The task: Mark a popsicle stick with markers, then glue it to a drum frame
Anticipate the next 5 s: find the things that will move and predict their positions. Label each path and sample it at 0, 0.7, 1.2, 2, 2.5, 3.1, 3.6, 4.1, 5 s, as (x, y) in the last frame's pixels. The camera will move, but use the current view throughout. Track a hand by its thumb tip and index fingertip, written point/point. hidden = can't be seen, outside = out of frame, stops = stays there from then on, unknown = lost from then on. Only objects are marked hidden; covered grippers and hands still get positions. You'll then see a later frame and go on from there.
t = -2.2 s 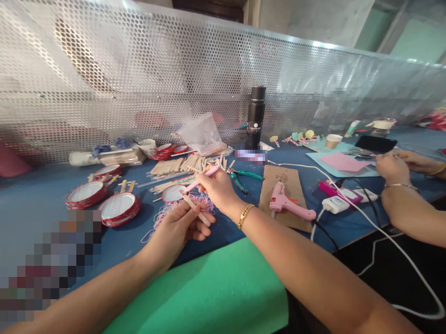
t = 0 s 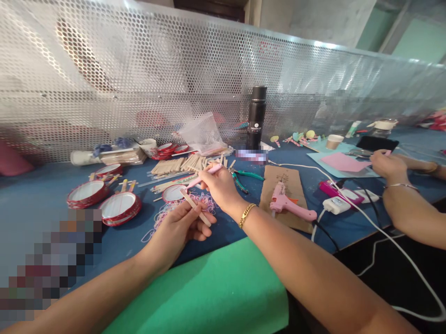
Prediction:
wooden popsicle stick: (196, 208) (196, 207) (197, 209) (195, 208) (193, 207) (195, 208) (193, 208) (192, 211) (171, 197)
pink marker: (204, 176) (205, 175) (204, 176) (202, 171) (207, 176) (205, 178) (215, 164) (213, 170) (206, 174)
left hand: (209, 206)/(210, 217) (208, 206)/(208, 215) (208, 207)/(207, 213) (203, 204)/(209, 211) (199, 201)/(204, 212) (203, 204)/(206, 216) (201, 203)/(204, 216) (200, 203)/(204, 218) (184, 196)/(187, 202)
right hand: (199, 173)/(203, 179) (200, 171)/(204, 178) (201, 171)/(205, 178) (195, 173)/(197, 174) (203, 171)/(209, 180) (200, 173)/(205, 182) (208, 160)/(210, 165) (215, 174)/(211, 170) (189, 180)/(193, 183)

